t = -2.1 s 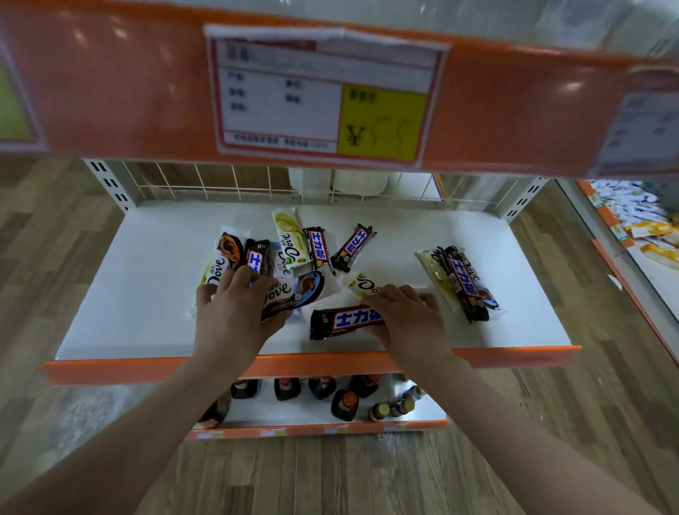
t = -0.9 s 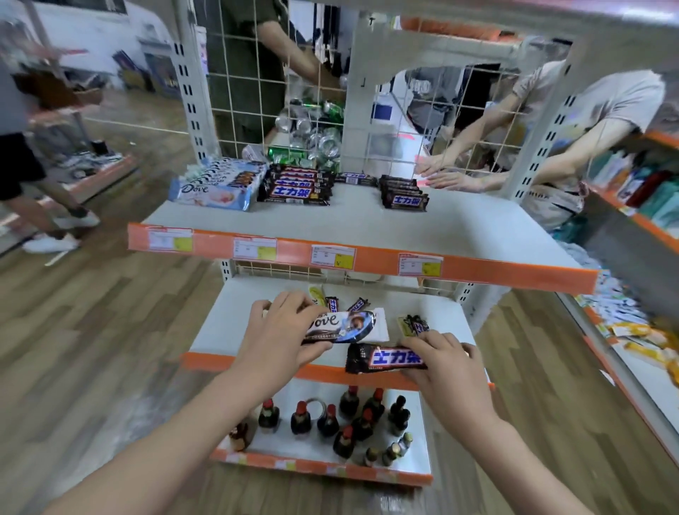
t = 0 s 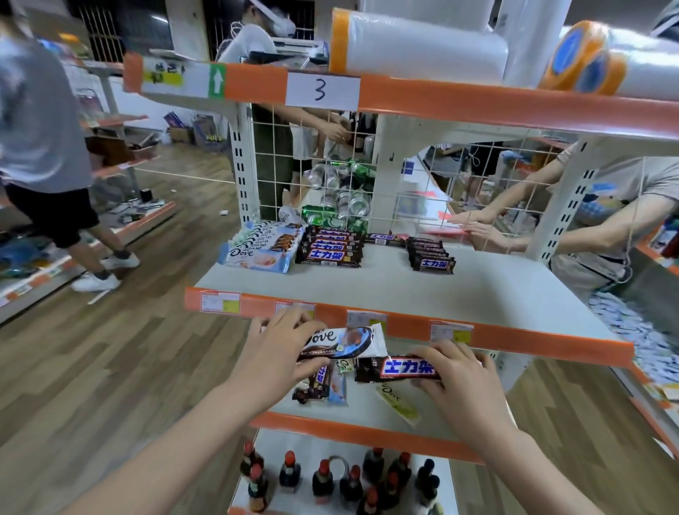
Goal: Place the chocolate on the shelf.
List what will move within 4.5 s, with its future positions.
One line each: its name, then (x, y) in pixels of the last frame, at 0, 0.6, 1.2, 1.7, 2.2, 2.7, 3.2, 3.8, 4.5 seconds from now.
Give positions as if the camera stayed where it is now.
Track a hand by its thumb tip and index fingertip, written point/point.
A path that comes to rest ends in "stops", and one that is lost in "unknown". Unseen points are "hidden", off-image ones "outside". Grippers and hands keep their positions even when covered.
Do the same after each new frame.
white and blue Dove chocolate bar: (339, 342) (300, 253) (267, 256) (264, 260) (263, 267) (246, 262) stops
large Snickers bar: (401, 368) (358, 282) (334, 261) (330, 257) (335, 258) (348, 263) (330, 263) (326, 266) (332, 260)
left hand: (334, 354)/(330, 319) (293, 255)/(293, 233) (257, 257)/(261, 238) (251, 263)/(255, 241) (257, 264)/(262, 244) (298, 258)/(305, 238) (313, 254)/(315, 230) (313, 254)/(316, 232) (336, 260)/(337, 238)
right hand: (410, 372)/(407, 349) (360, 277)/(362, 256) (331, 263)/(337, 245) (325, 259)/(331, 243) (333, 259)/(338, 243) (346, 260)/(352, 245) (343, 263)/(336, 244) (325, 265)/(332, 250) (358, 266)/(365, 251)

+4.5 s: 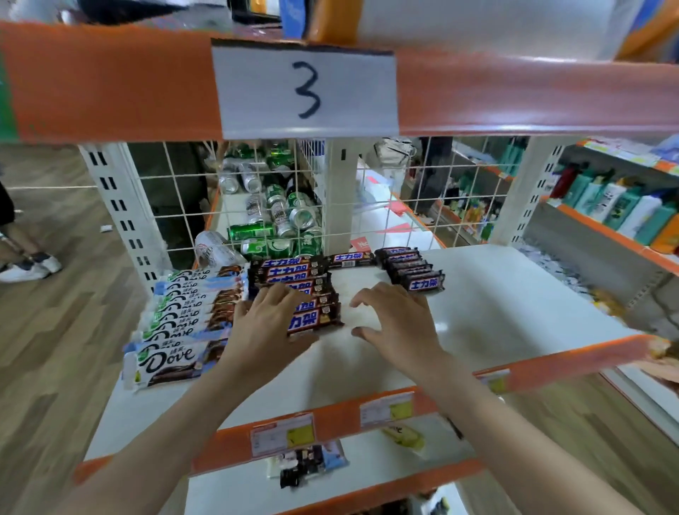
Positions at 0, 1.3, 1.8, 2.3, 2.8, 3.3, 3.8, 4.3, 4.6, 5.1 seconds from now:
medium Snickers bar: (356, 410) (356, 410) (356, 410) (356, 410) (356, 410) (357, 411) (369, 428) (373, 452) (380, 456) (393, 476)
yellow Dove chocolate bar: (404, 436) (404, 436) (404, 436) (404, 436) (404, 436) (394, 431) (399, 439) (400, 440) (407, 437) (417, 444)
left hand: (320, 328)/(311, 293) outside outside (404, 511)/(393, 478) (370, 443)/(362, 419) (369, 437)/(363, 411) (373, 459)/(373, 434) (369, 451)/(367, 430) (379, 457)/(370, 442) (393, 477)/(382, 460)
right hand: (349, 326)/(352, 300) outside outside (431, 501)/(420, 481) (400, 449)/(398, 422) (394, 441)/(398, 421) (401, 445)/(397, 426) (404, 447)/(402, 425) (408, 442)/(410, 421) (421, 451)/(422, 425)

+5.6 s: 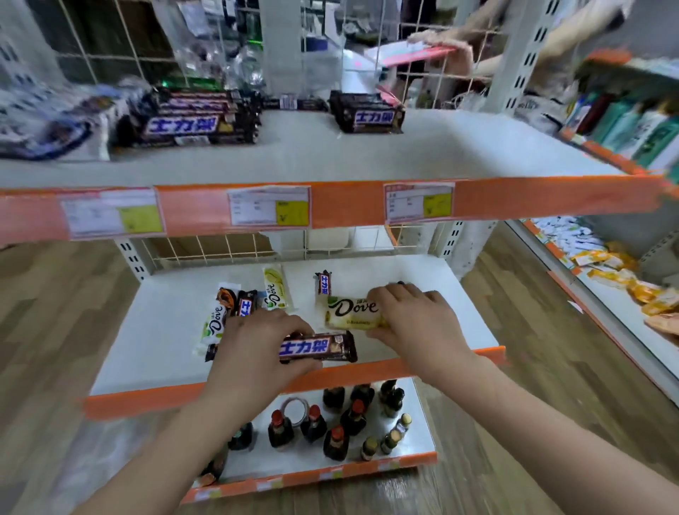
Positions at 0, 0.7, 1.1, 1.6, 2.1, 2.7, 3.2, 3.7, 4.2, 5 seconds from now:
medium Snickers bar: (313, 346) (256, 332) (202, 167) (185, 79) (259, 75) (285, 76) (292, 84) (295, 99) stops
yellow Dove chocolate bar: (356, 312) (347, 275) (339, 166) (318, 102) (352, 85) (377, 66) (363, 70) (351, 77) (327, 75) (132, 86)
left hand: (325, 359)/(316, 333) (295, 369)/(272, 307) (244, 205)/(229, 156) (207, 102)/(200, 75) (271, 89)/(265, 70) (294, 82)/(285, 69) (300, 83)/(293, 75) (304, 100)/(295, 83) (275, 85)/(266, 65) (49, 84)/(51, 53)
right hand: (361, 324)/(365, 289) (354, 307)/(357, 243) (365, 255)/(382, 182) (342, 173)/(352, 114) (369, 124)/(374, 85) (387, 74)/(387, 52) (371, 77)/(373, 55) (363, 80)/(363, 59) (339, 79)/(338, 54) (130, 84)/(141, 50)

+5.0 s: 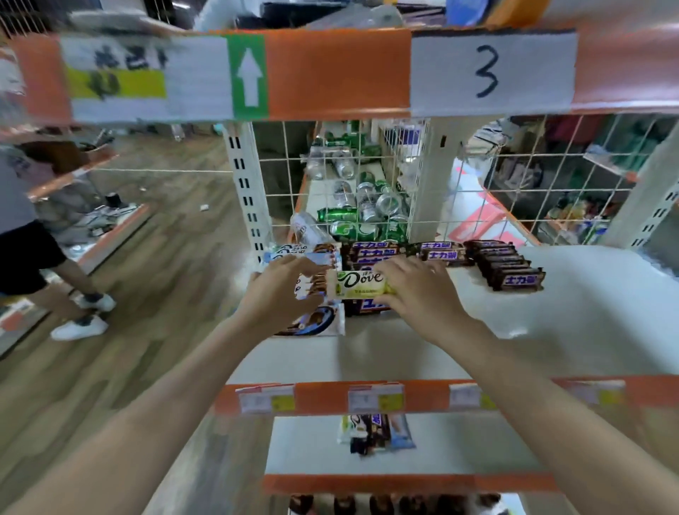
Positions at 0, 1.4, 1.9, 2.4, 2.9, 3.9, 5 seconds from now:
yellow Dove chocolate bar: (361, 284) (292, 325) (304, 328) (290, 323) stops
left hand: (322, 295)/(318, 269) (254, 344)/(251, 295) (294, 334)/(292, 288) (450, 358)/(438, 310) (594, 445)/(569, 382) outside/(473, 492) (422, 445)/(418, 424)
right hand: (370, 294)/(371, 263) (294, 336)/(285, 308) (345, 330)/(343, 300) (491, 344)/(488, 312) (614, 422)/(600, 382) outside/(512, 507) (437, 417)/(437, 398)

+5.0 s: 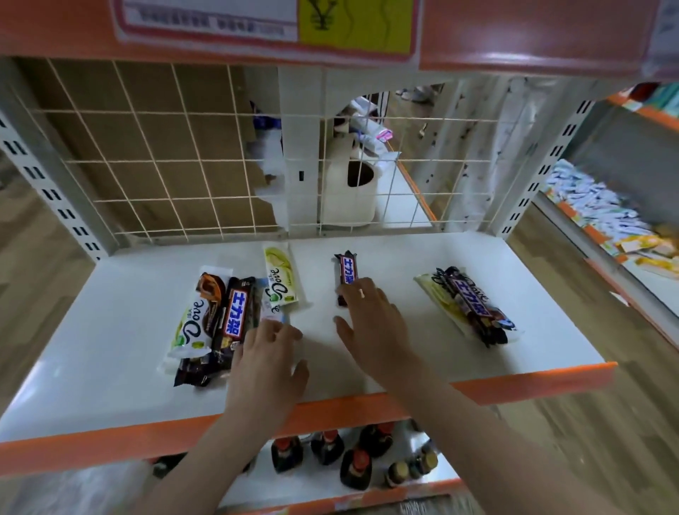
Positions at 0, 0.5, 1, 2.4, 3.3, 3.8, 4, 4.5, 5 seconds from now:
pink and blue Dove chocolate bar: (272, 308) (273, 313) (288, 325) (349, 353) hidden hidden hidden hidden outside
medium Snickers bar: (347, 275) (344, 283) (344, 331) (461, 318) hidden hidden hidden hidden hidden
left hand: (307, 357)/(304, 327) (309, 359)/(310, 333) (329, 367)/(340, 346) (297, 406)/(297, 358) unknown
right hand: (336, 313)/(338, 286) (334, 317)/(338, 291) (350, 346)/(357, 334) (468, 338)/(450, 299) unknown

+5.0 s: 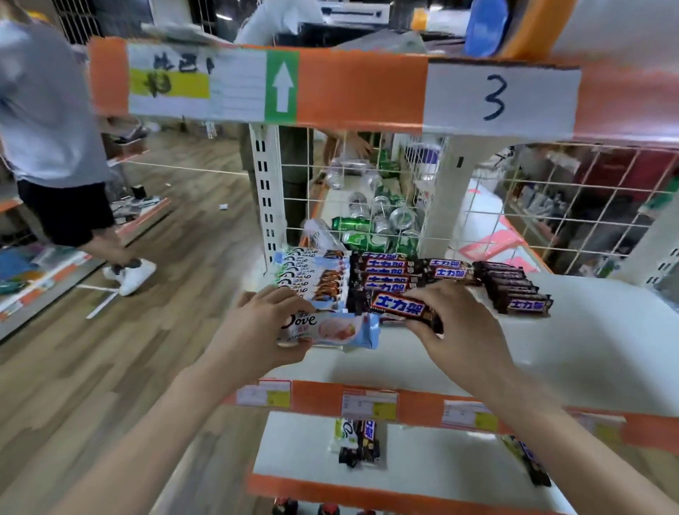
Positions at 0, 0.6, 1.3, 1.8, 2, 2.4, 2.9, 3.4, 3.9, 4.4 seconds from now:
pink and blue Dove chocolate bar: (327, 329) (308, 334) (309, 338) (275, 342) stops
medium Snickers bar: (401, 307) (372, 308) (388, 313) (465, 309) (479, 304) (471, 286) (457, 272) (456, 279) (461, 279) (455, 283)
left hand: (309, 344)/(314, 314) (286, 348)/(292, 317) (303, 336)/(306, 311) (391, 316)/(393, 292) (430, 313)/(430, 284) (445, 291)/(443, 259) (446, 282)/(440, 253) (445, 284)/(439, 255) (455, 296)/(447, 266) (451, 293)/(443, 264)
right hand: (404, 319)/(404, 292) (376, 318)/(377, 294) (393, 324)/(393, 299) (471, 320)/(470, 298) (489, 315)/(487, 293) (479, 291)/(475, 273) (463, 278)/(460, 263) (463, 286)/(461, 262) stops

